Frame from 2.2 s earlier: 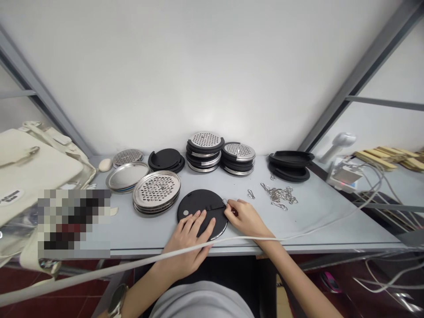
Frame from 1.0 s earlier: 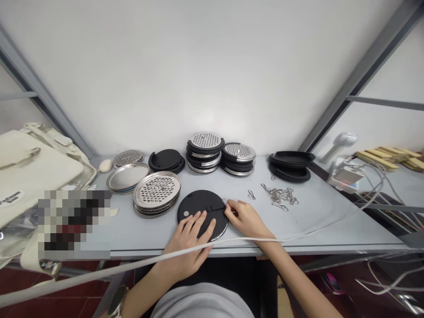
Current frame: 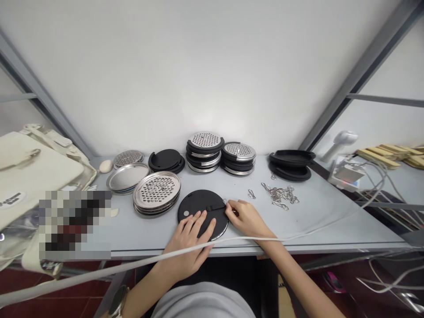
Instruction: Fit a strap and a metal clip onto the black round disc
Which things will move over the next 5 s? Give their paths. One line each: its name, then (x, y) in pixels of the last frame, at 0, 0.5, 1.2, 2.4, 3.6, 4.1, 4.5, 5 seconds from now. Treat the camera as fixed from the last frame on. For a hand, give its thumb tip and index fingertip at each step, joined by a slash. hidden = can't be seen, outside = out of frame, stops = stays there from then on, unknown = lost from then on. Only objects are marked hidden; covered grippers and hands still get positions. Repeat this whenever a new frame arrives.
black round disc with strap: (203, 216) (203, 216) (202, 216) (204, 215) (202, 220) (206, 223) (205, 227) (205, 227)
left hand: (210, 244)/(216, 221) (211, 244)/(216, 220) (210, 243)/(216, 220) (209, 241)/(217, 219) (208, 230)/(213, 219) (225, 211)/(223, 211) stops

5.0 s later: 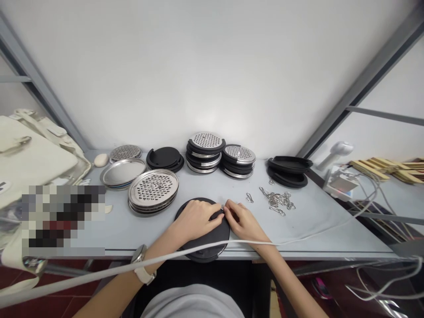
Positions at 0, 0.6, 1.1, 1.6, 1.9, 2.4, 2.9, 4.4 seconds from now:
left hand: (221, 215)/(218, 215) (223, 215)/(222, 205) (223, 214)/(221, 214) (223, 215)/(224, 212) (223, 215)/(226, 210) (222, 215)/(227, 208) (222, 214)/(226, 207) (222, 214)/(224, 210)

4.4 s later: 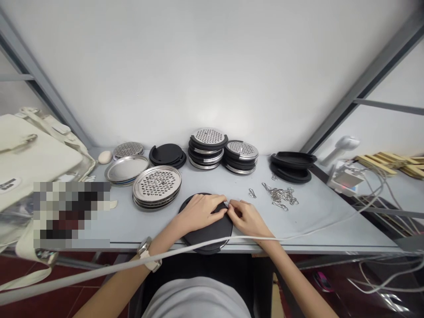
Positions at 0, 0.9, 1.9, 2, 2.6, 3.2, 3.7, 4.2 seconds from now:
left hand: (225, 209)/(227, 205) (226, 209)/(225, 201) (222, 203)/(216, 202) (223, 205)/(217, 204) (225, 209)/(220, 206) (225, 209)/(221, 206) (226, 209)/(225, 205) (226, 209)/(228, 203)
right hand: (228, 206)/(234, 217) (234, 199)/(240, 209) (232, 200)/(230, 205) (231, 201)/(231, 207) (230, 202)/(231, 212) stops

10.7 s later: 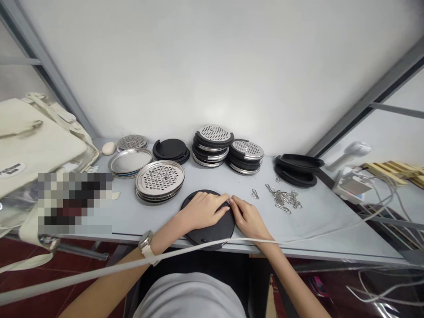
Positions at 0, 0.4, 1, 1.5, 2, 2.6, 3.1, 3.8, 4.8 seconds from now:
black round disc with strap: (207, 220) (207, 220) (207, 220) (207, 220) (207, 220) (207, 220) (207, 219) (206, 219) (204, 204)

